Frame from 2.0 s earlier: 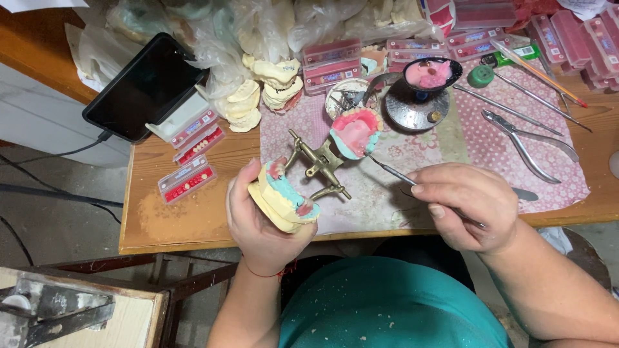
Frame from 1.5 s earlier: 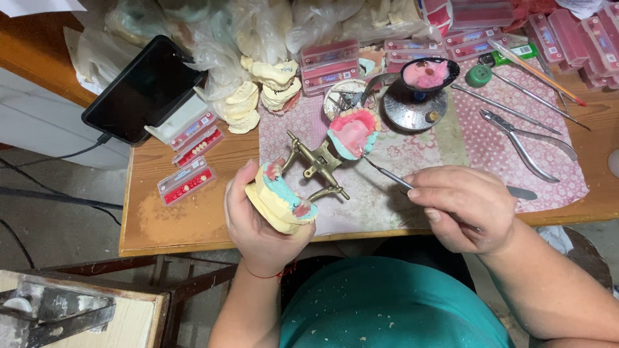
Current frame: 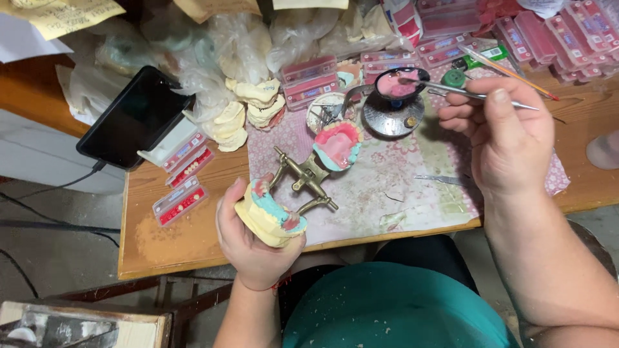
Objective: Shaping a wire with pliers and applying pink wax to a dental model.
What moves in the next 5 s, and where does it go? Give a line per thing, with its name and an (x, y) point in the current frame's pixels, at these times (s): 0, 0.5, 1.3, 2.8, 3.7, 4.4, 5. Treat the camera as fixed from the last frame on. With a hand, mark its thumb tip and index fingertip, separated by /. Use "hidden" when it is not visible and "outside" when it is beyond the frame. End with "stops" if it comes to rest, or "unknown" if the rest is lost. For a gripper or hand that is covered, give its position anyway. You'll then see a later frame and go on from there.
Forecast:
metal wax spatula: (469, 94) (408, 165) (399, 171) (467, 92) (421, 150) (408, 162) (415, 168)
left hand: (295, 221)/(240, 186) (295, 215)/(242, 186) (300, 218)/(243, 186) (305, 222)/(249, 189) (311, 231)/(252, 198) stops
right hand: (495, 89)/(473, 87) (425, 174)/(407, 164) (415, 182)/(398, 170) (494, 86)/(471, 88) (446, 148)/(425, 144) (433, 163)/(410, 158) (438, 170)/(416, 164)

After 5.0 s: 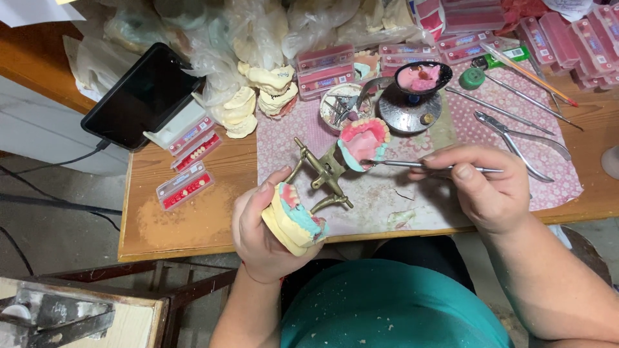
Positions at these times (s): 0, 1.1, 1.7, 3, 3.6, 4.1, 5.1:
metal wax spatula: (432, 166) (436, 167) (513, 111) (460, 156) (442, 180) (424, 206) (518, 87)
left hand: (324, 225)/(269, 188) (313, 219)/(253, 181) (306, 220)/(246, 176) (297, 211)/(248, 159) (297, 209)/(248, 157) stops
right hand: (457, 170)/(433, 163) (462, 172)/(439, 164) (546, 104)/(519, 107) (485, 149)/(461, 152) (458, 185)/(439, 177) (428, 220)/(414, 205) (548, 75)/(517, 78)

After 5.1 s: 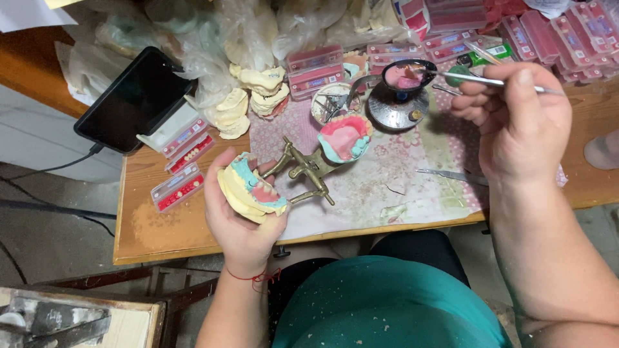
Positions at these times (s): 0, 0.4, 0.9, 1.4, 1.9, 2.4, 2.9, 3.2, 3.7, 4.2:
brass articulator with dental models: (309, 168) (306, 180) (303, 181) (302, 182) (305, 183) (309, 184) (316, 183) stops
metal wax spatula: (491, 82) (432, 167) (426, 181) (422, 195) (425, 198) (509, 87) (489, 84) (493, 121) (473, 175) (478, 82)
left hand: (282, 204)/(235, 153) (278, 210)/(235, 154) (276, 211)/(235, 157) (276, 209)/(235, 157) (278, 210)/(236, 157) (281, 213)/(237, 157) (285, 211)/(244, 155) (283, 213)/(246, 157) (286, 219)/(247, 157) (291, 214)/(252, 156)
right hand: (517, 70)/(491, 74) (453, 165)/(430, 162) (445, 186)/(427, 177) (434, 205)/(416, 194) (434, 208)/(416, 196) (537, 76)/(512, 78) (508, 71)/(485, 77) (518, 110)/(488, 114) (484, 178)/(464, 171) (502, 68)/(478, 74)

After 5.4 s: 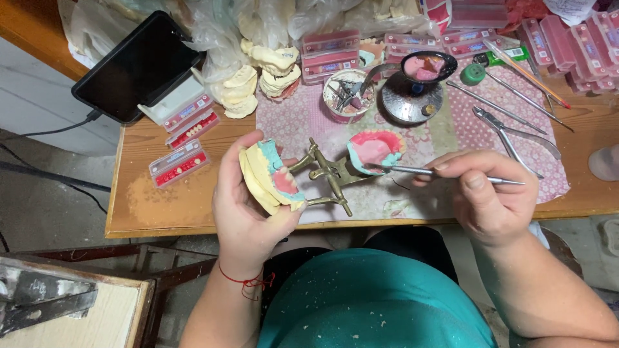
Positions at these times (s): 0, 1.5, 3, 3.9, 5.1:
metal wax spatula: (443, 173) (513, 111) (421, 181) (432, 171) (496, 83)
left hand: (298, 198)/(262, 138) (303, 204)/(262, 148) (307, 200)/(261, 150) (304, 207)/(264, 156) (297, 210)/(252, 155)
right hand: (468, 178)/(444, 170) (527, 93)/(499, 104) (429, 191)/(413, 180) (444, 173)/(426, 168) (526, 74)/(499, 75)

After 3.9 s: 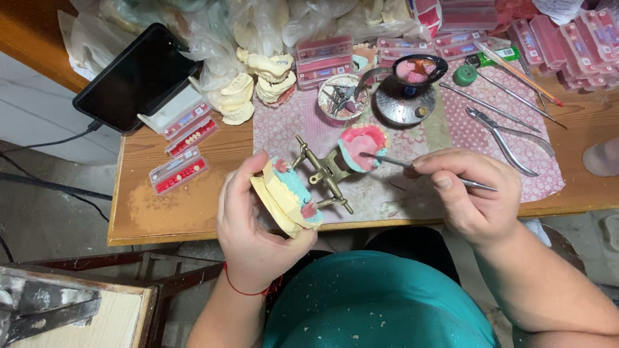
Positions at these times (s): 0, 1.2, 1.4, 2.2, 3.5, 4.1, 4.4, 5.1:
metal wax spatula: (428, 171) (489, 82) (489, 86) (444, 158) (492, 90) (494, 101) (454, 149) (432, 170)
left hand: (303, 210)/(262, 160) (296, 213)/(251, 160) (302, 206)/(253, 159) (322, 222)/(264, 174) (322, 222)/(273, 185) (318, 227)/(277, 192) (334, 252)/(291, 198) (335, 247)/(281, 199)
right hand: (439, 173)/(422, 168) (517, 73)/(491, 75) (510, 76)/(488, 78) (468, 158)/(445, 155) (514, 80)/(488, 82) (520, 95)/(495, 95) (485, 146)/(459, 142) (456, 173)/(433, 166)

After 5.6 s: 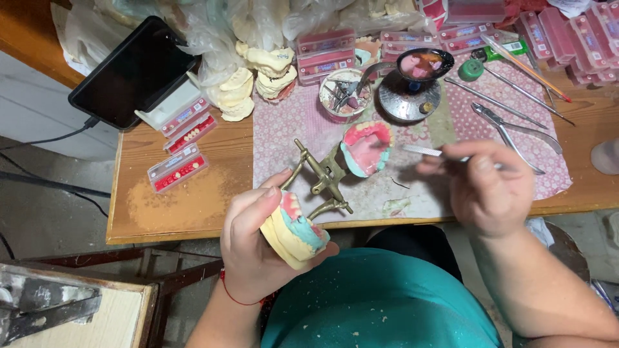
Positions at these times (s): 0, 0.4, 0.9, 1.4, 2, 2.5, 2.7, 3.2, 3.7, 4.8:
metal wax spatula: (457, 158) (504, 87) (483, 132) (448, 158) (438, 175) (444, 171) (439, 181) (437, 167) (453, 172) (504, 101)
left hand: (337, 248)/(275, 195) (339, 252)/(273, 192) (338, 249)/(276, 190) (339, 248)/(275, 192) (337, 250)/(272, 194) (338, 253)/(272, 194) (337, 251)/(271, 191) (339, 251)/(272, 192) (338, 247)/(270, 190) (318, 248)/(242, 189)
right hand: (473, 158)/(449, 150) (530, 77)/(498, 77) (506, 126)/(472, 124) (473, 158)/(449, 154) (463, 182)/(437, 171) (472, 179)/(442, 168) (466, 191)/(439, 178) (462, 173)/(437, 164) (487, 180)/(459, 170) (527, 73)/(508, 88)

